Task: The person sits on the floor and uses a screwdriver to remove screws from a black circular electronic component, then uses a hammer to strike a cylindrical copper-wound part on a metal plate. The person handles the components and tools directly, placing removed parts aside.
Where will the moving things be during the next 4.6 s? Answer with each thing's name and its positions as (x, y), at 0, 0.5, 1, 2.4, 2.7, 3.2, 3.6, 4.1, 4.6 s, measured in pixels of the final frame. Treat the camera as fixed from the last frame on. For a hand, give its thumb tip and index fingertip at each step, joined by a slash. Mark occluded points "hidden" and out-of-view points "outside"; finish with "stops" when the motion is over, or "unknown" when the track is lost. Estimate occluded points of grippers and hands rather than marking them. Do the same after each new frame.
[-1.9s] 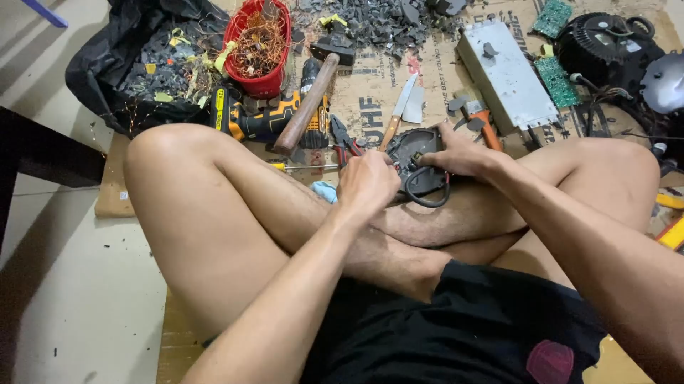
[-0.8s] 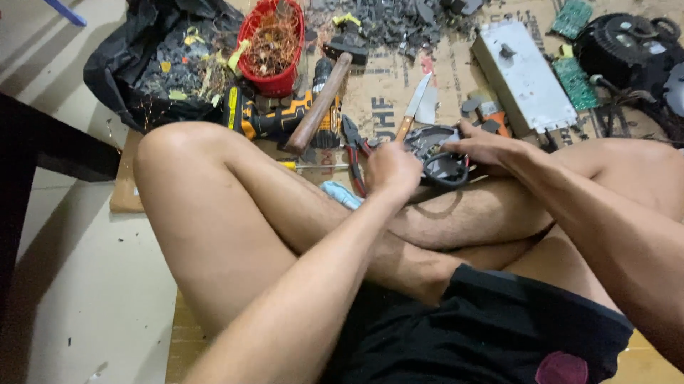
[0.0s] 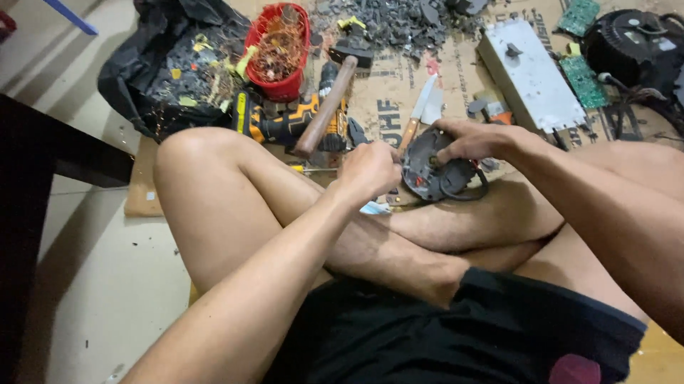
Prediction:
left hand: (394, 167)/(398, 171) (388, 169)/(392, 165) (398, 150)/(398, 155) (399, 166)/(390, 162) (398, 169)/(395, 169) (405, 173)/(401, 170) (406, 160)/(396, 155) (403, 148)/(404, 148) (407, 153)/(405, 154)
right hand: (436, 160)/(431, 136) (440, 152)/(434, 132) (440, 125)/(452, 134) (446, 120)/(444, 125) (443, 128)/(441, 135) (436, 124)/(436, 135) (435, 128)/(431, 135) (439, 122)/(437, 136) (440, 122)/(436, 130)

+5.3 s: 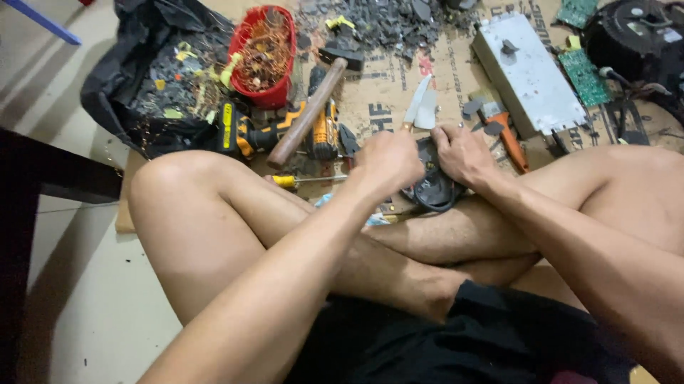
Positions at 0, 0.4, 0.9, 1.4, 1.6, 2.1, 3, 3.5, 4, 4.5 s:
black circular electronic component with cable: (434, 176) (447, 184) (429, 148) (425, 141) (423, 140) (423, 176) (425, 190) (427, 152) (412, 154) (404, 168)
left hand: (407, 161)/(402, 164) (421, 151)/(423, 160) (424, 159)/(424, 161) (427, 162)/(427, 163) (427, 163)/(428, 164) (406, 166)/(400, 168) (440, 143)/(419, 150) (445, 150)/(434, 167) (423, 174)/(422, 179) (382, 158)/(387, 169)
right hand: (434, 129)/(432, 142) (437, 127)/(433, 140) (446, 123)/(449, 130) (451, 124)/(456, 133) (452, 124)/(456, 133) (429, 130)/(434, 144) (437, 138)/(431, 154) (434, 139)/(437, 162) (441, 135)/(447, 159) (416, 144)/(428, 141)

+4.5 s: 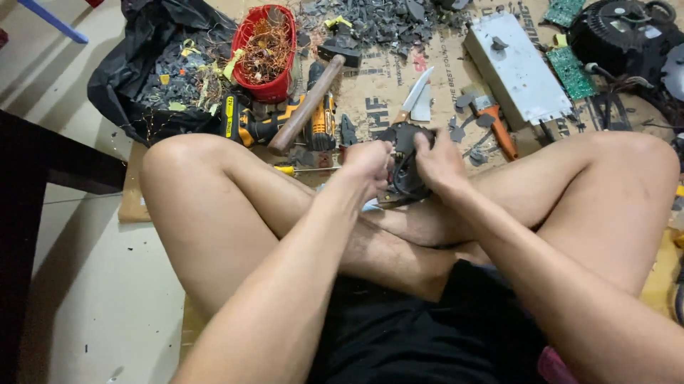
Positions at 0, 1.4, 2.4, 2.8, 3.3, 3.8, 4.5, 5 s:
black circular electronic component with cable: (406, 160) (412, 170) (418, 167) (421, 164) (416, 164) (418, 165) (418, 162) (428, 166)
screwdriver with pale handle: (388, 162) hidden (362, 168) (363, 165) (366, 168) (368, 170) hidden hidden
left hand: (385, 145)/(390, 155) (377, 151)/(371, 151) (366, 160)/(361, 169) (371, 156)/(362, 164) (383, 151)/(377, 156) (364, 157)/(362, 169) (381, 155)/(380, 157) (404, 134)/(406, 141)
right hand: (417, 135)/(429, 135) (420, 129)/(423, 141) (414, 127)/(414, 142) (414, 122)/(412, 135) (426, 122)/(426, 134) (429, 125)/(430, 138) (434, 122)/(433, 130) (436, 121)/(432, 132)

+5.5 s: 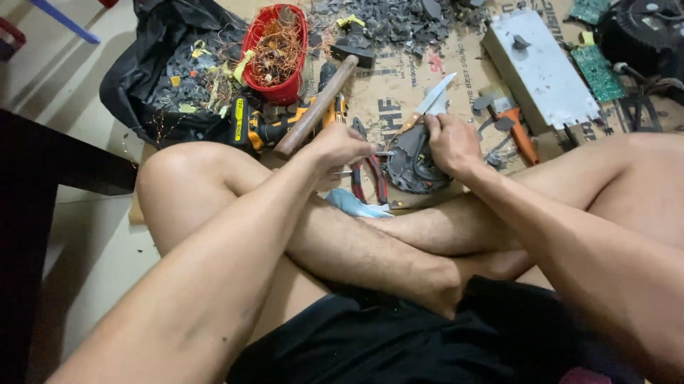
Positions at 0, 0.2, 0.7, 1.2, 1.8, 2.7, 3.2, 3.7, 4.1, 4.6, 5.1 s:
screwdriver with pale handle: (370, 155) (375, 150) (377, 149) (380, 148) (372, 158) (377, 171) (379, 170) (381, 168) (382, 167) hidden hidden
left hand: (374, 155)/(369, 155) (376, 144)/(375, 146) (388, 128)/(389, 136) (371, 149)/(368, 149) (368, 157)/(363, 164) (372, 177)/(367, 176) (379, 179)/(368, 172) (386, 186)/(383, 189) (384, 174)/(381, 175) (373, 171)/(371, 168) (364, 168)/(365, 160)
right hand: (429, 117)/(431, 130) (428, 110)/(430, 122) (418, 116)/(423, 131) (415, 116)/(416, 133) (412, 114)/(411, 128) (418, 127)/(418, 133) (420, 127)/(418, 135) (420, 128)/(417, 133) (438, 120)/(438, 131) (409, 125)/(416, 134) (417, 176)/(443, 142)

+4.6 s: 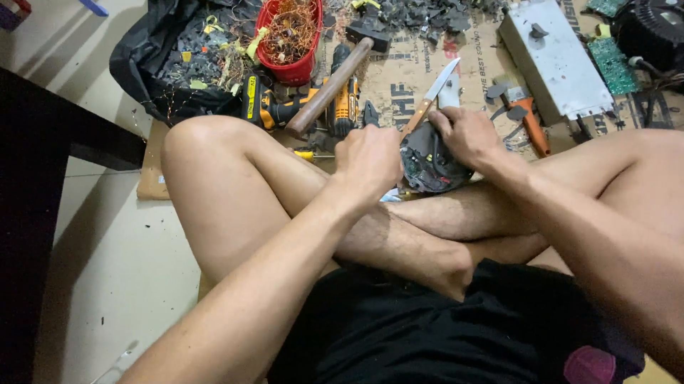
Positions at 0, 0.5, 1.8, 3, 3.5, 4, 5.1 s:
black circular electronic component with cable: (434, 160) (432, 152) (433, 149) (433, 149) (451, 166) (432, 152) (430, 148)
left hand: (393, 156)/(390, 154) (385, 152)/(384, 145) (398, 158)/(394, 160) (400, 162)/(401, 160) (432, 136)/(432, 139) (400, 156)/(392, 156) (394, 155)/(387, 154)
right hand: (429, 114)/(434, 124) (434, 165)/(462, 134) (441, 106)/(448, 118) (435, 109)/(440, 124) (445, 115)/(445, 118) (437, 108)/(443, 124) (441, 180)/(421, 170)

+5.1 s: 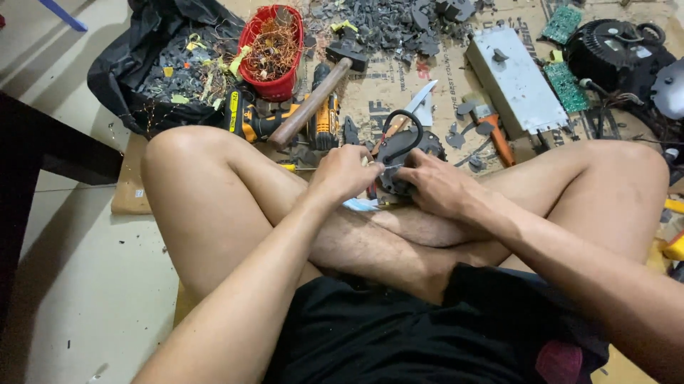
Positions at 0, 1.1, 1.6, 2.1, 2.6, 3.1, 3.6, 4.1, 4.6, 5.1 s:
left hand: (377, 165)/(370, 165) (367, 170)/(365, 169) (381, 151)/(376, 157) (375, 150)/(369, 153) (371, 170)/(368, 172) (367, 163)/(360, 165) (369, 165)/(366, 171) (386, 172)/(378, 172) (382, 177)/(375, 178) (378, 181)/(374, 181)
right hand: (421, 190)/(402, 181) (424, 156)/(454, 132) (403, 170)/(422, 131) (405, 170)/(421, 132) (402, 172)/(415, 129) (403, 167)/(417, 130) (405, 166)/(421, 123) (405, 167)/(422, 127) (404, 165)/(425, 125) (405, 160)/(426, 129)

